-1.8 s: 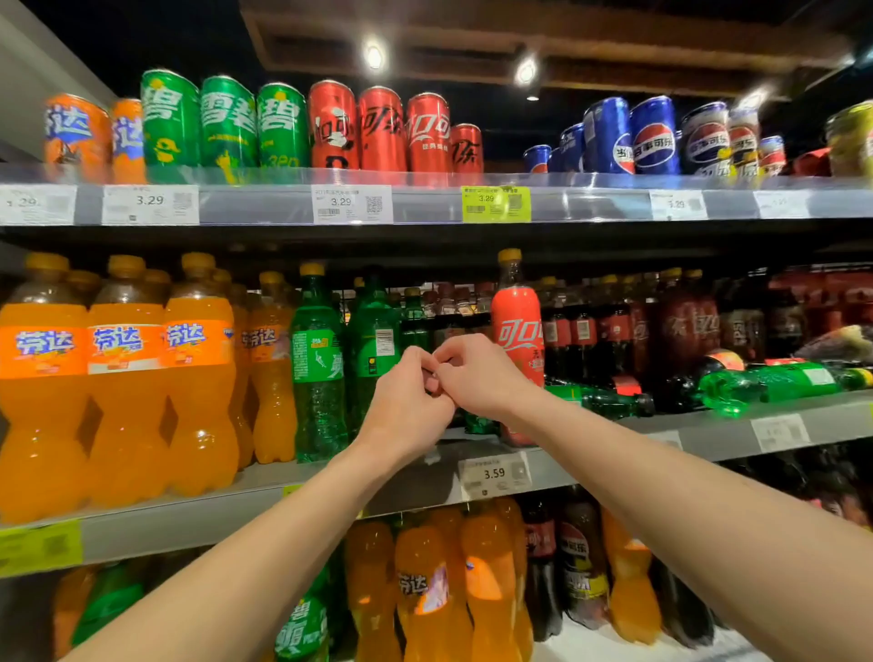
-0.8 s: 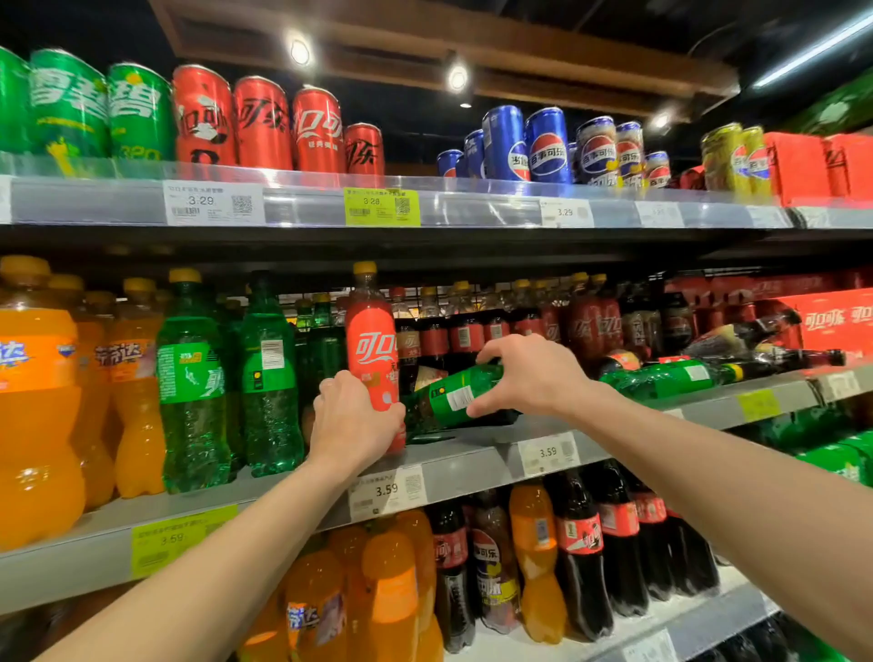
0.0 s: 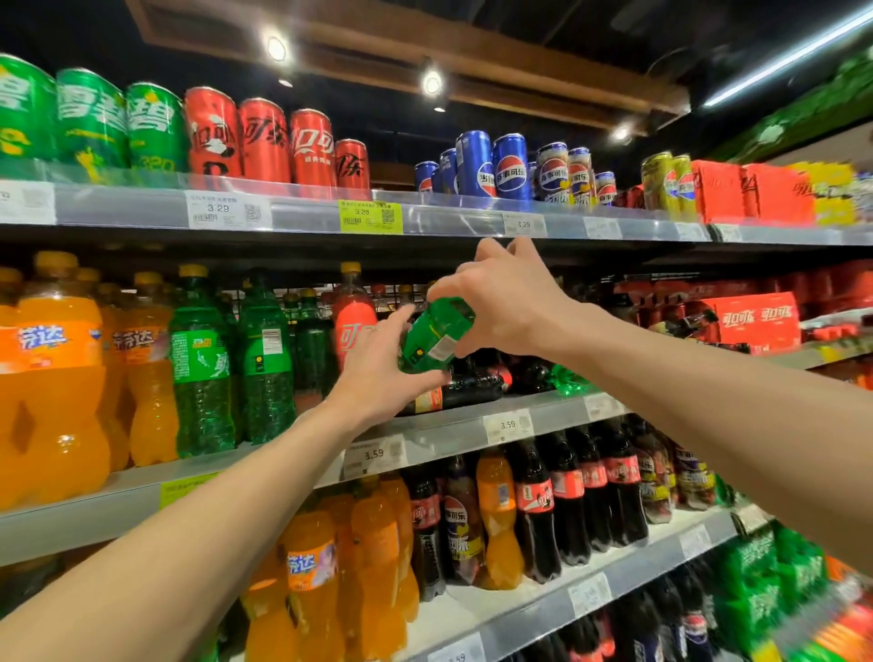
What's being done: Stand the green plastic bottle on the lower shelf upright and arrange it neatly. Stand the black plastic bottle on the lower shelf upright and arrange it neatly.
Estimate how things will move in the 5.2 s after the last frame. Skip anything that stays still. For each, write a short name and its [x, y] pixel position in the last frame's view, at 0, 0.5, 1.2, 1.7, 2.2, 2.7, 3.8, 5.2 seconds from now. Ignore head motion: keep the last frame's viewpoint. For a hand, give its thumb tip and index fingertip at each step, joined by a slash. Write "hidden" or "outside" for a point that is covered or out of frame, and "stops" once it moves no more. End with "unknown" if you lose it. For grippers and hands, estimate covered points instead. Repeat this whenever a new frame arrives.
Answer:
green Sprite bottle with dark cap: [436, 336] [266, 318] [189, 349] [191, 366] stops
green Sprite bottle with yellow cap: [570, 381] [570, 381] [570, 381] [570, 381] [570, 381] [570, 381] [569, 301] [258, 355]
left hand: [449, 371]/[419, 308] [296, 335]/[281, 307] [207, 352]/[173, 322] [188, 368]/[165, 341] [353, 336]/[345, 326] [562, 356]/[557, 343] [565, 320]/[533, 308] [261, 366]/[232, 334]
right hand: [447, 347]/[428, 292] [280, 329]/[309, 200] [160, 333]/[205, 273] [170, 345]/[204, 335] [353, 314]/[358, 350] [578, 345]/[572, 344] [549, 265]/[548, 306] [233, 339]/[276, 343]

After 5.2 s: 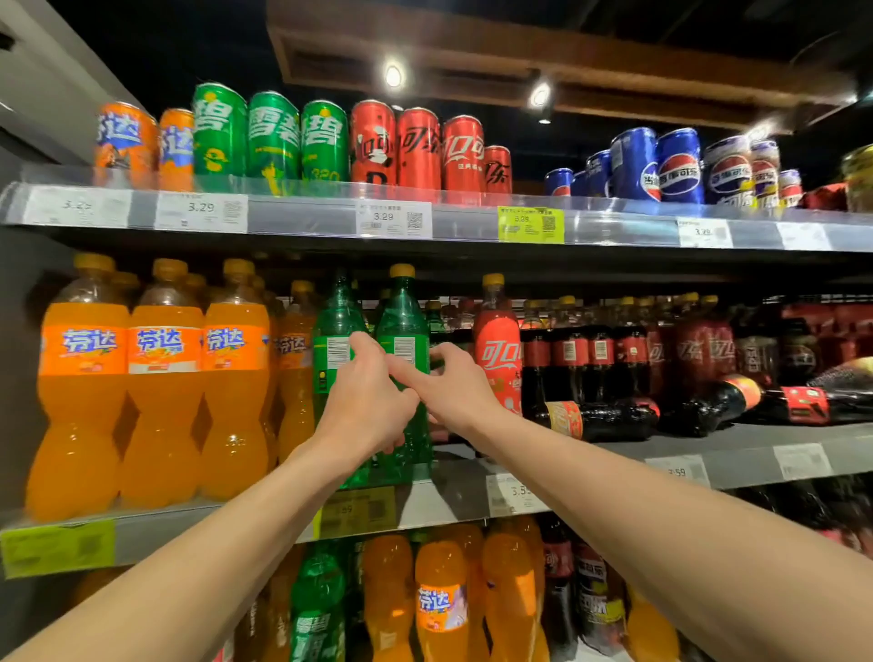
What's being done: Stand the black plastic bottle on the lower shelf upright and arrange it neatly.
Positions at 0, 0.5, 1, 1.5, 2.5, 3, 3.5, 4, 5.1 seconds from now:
red-wrapped Coca-Cola bottle with yellow cap: [498, 358] [498, 358] [498, 358] [498, 358] [498, 358] [501, 366] [545, 365] [574, 363] [574, 363]
cola bottle with red cap and yellow label: [587, 419] [603, 399] [619, 379] [636, 357] [613, 359] [606, 362] [631, 360] [645, 356] [645, 356]
cola bottle with red cap and yellow label: [458, 422] [458, 422] [458, 422] [458, 422] [458, 422] [458, 422] [458, 422] [458, 422] [470, 403]
left hand: [411, 381]/[384, 345] [550, 376]/[534, 359] [613, 374]/[612, 379] [616, 373]/[606, 378] [617, 382]/[600, 365] [531, 385]/[467, 344] [580, 395]/[533, 389] [566, 386]/[548, 383] [494, 413]/[486, 423]
right hand: [387, 351]/[418, 357] [542, 378]/[538, 386] [578, 433]/[560, 398] [620, 383]/[649, 345] [593, 353]/[604, 349] [584, 350]/[606, 346] [609, 348]/[634, 348] [598, 355]/[594, 347] [507, 423]/[518, 416]

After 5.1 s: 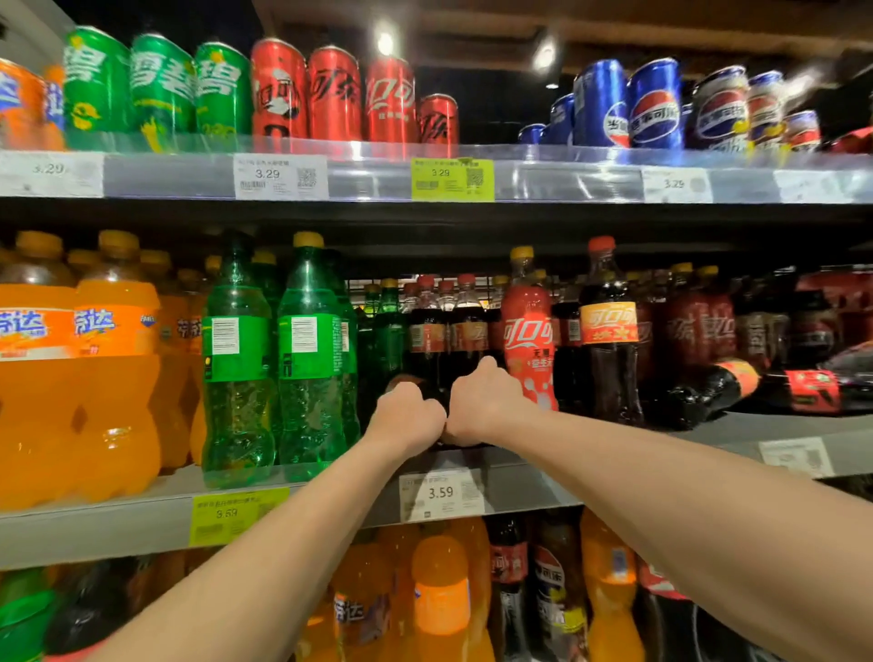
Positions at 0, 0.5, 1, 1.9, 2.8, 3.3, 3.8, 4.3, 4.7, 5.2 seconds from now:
cola bottle with red cap and yellow label: [406, 390] [427, 353] [439, 351] stops
left hand: [431, 402]/[425, 413] [424, 382]/[408, 377] [438, 393]/[436, 388] [440, 370]/[445, 380] [335, 352]/[337, 412] [334, 353]/[338, 409] [341, 365]/[345, 418] [408, 368]/[415, 419] [539, 364]/[541, 410] [568, 386]/[506, 363]
right hand: [446, 413]/[463, 405] [435, 401]/[451, 398] [447, 397]/[455, 400] [458, 397]/[451, 399] [382, 408]/[388, 421] [381, 409]/[384, 417] [367, 409]/[378, 416] [420, 392]/[402, 373] [553, 346]/[545, 346] [600, 373]/[626, 351]

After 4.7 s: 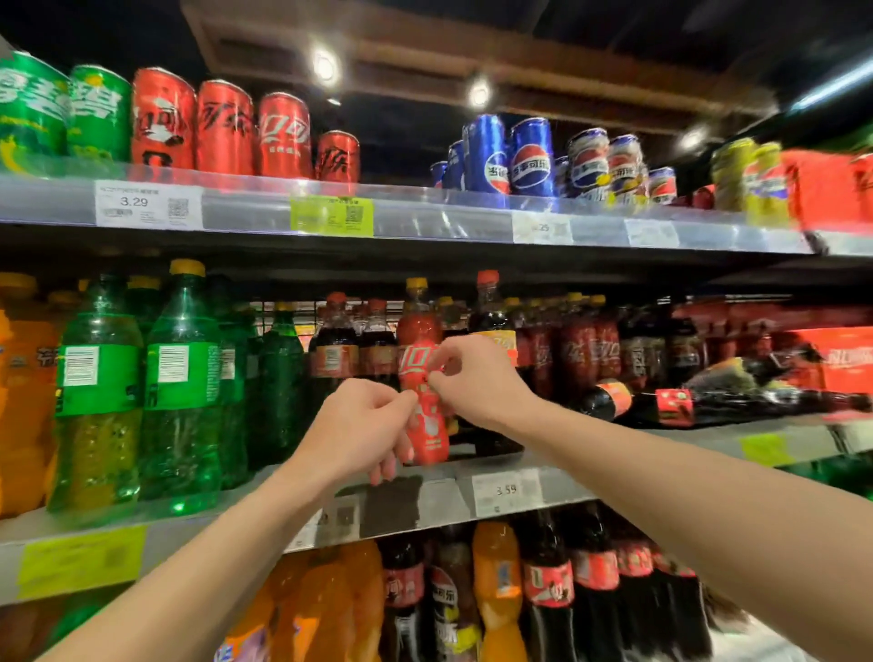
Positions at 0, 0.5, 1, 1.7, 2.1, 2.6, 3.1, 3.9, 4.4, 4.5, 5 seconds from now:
red-wrapped Coca-Cola bottle with yellow cap: [421, 371] [421, 372] [345, 374] [299, 378] [313, 376] [457, 371] [492, 366] [517, 364] stops
cola bottle with red cap and yellow label: [494, 348] [491, 364] [423, 371] [345, 374] [338, 371] stops
cola bottle with red cap and yellow label: [603, 401] [603, 401] [603, 401] [603, 401] [603, 401] [603, 400] [577, 410] [571, 311] [358, 349] [342, 356] [328, 369]
left hand: [412, 390]/[414, 434] [456, 409]/[404, 387] [375, 415]/[326, 398] [334, 420]/[276, 401] [350, 416]/[293, 404] [492, 409]/[440, 391] [531, 408]/[477, 387] [539, 342]/[530, 349] [332, 377]/[320, 433] [319, 387]/[319, 433] [315, 401]/[292, 402]
right hand: [434, 372]/[427, 372] [482, 396]/[512, 374] [411, 395]/[449, 367] [325, 411]/[364, 385] [403, 392]/[412, 409] [541, 391]/[556, 376] [546, 394]/[566, 406] [528, 356]/[568, 313] [319, 411]/[352, 332] [299, 420]/[336, 331] [315, 429]/[330, 393]

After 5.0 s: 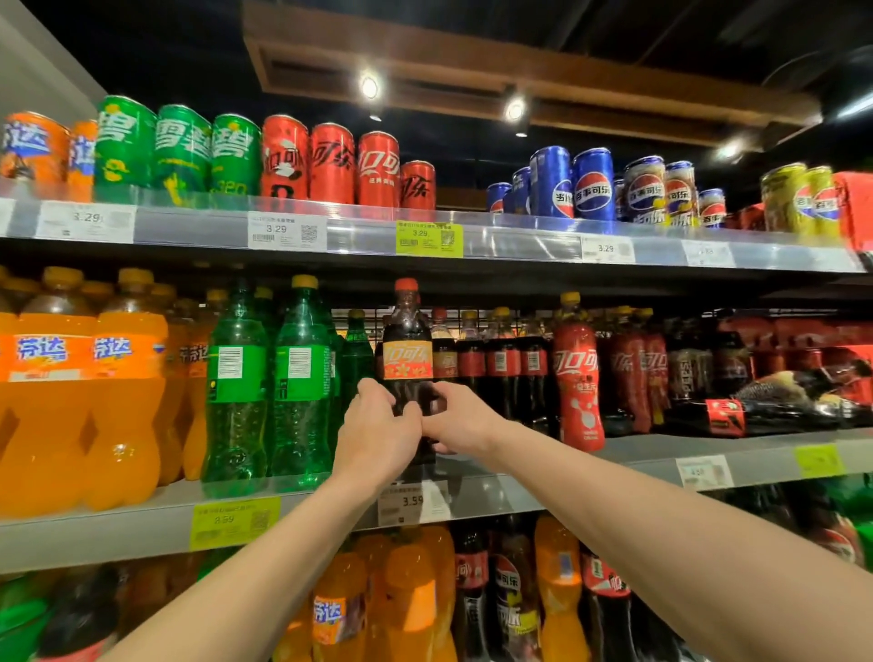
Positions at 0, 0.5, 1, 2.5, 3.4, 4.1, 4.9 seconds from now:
black cola bottle with yellow cap and red label: [733, 418] [733, 418] [733, 418] [690, 348] [489, 375] [472, 377] [472, 369]
left hand: [412, 398]/[392, 398] [567, 394]/[559, 402] [696, 402]/[692, 401] [755, 366]/[694, 333] [505, 383]/[482, 372] [482, 404]/[463, 396] [506, 372]/[505, 379]
right hand: [409, 423]/[415, 392] [561, 403]/[567, 399] [702, 411]/[697, 411] [697, 323]/[741, 313] [492, 363]/[502, 361] [511, 430]/[506, 422] [528, 384]/[526, 388]

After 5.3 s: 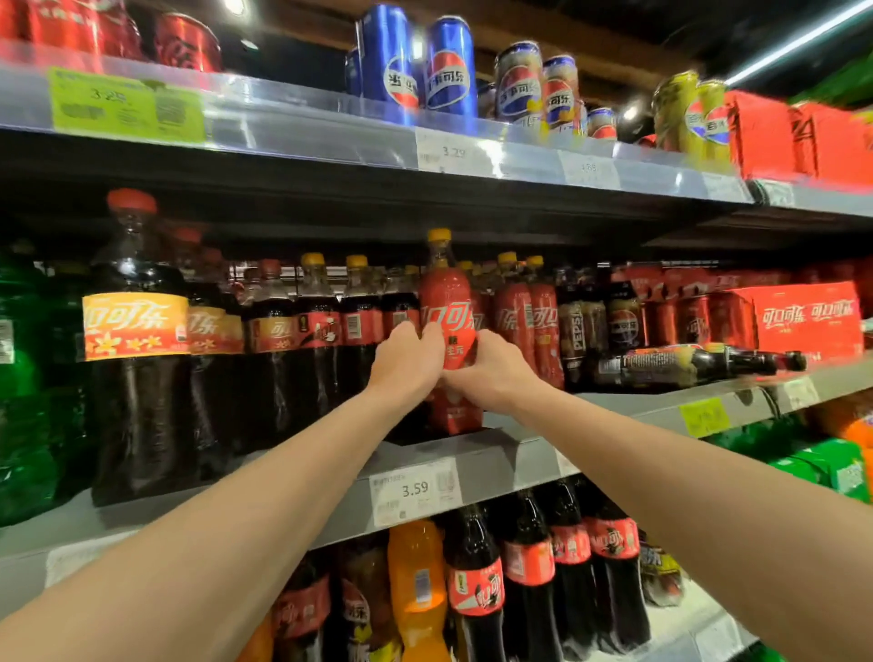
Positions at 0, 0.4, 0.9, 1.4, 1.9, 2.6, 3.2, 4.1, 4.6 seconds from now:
red-wrapped Coca-Cola bottle with yellow cap: [449, 332] [535, 327] [534, 326] [512, 328] [485, 332] [488, 325] stops
black cola bottle with yellow cap and red label: [421, 407] [442, 401] [431, 396] [430, 350] [411, 339] [378, 341] [345, 344] [330, 346] [330, 346]
left hand: [430, 319]/[430, 336] [461, 395]/[438, 365] [451, 408]/[418, 359] [436, 346]/[446, 330] [400, 335]/[445, 311] [355, 335]/[417, 278] [317, 363]/[316, 367] [542, 323]/[535, 339] [587, 351]/[589, 361]
right hand: [425, 374]/[450, 363] [514, 367]/[539, 340] [515, 368]/[537, 345] [499, 368]/[518, 369] [478, 367]/[504, 354] [375, 387]/[404, 348] [329, 388]/[366, 367] [540, 353]/[540, 361] [640, 376]/[628, 353]

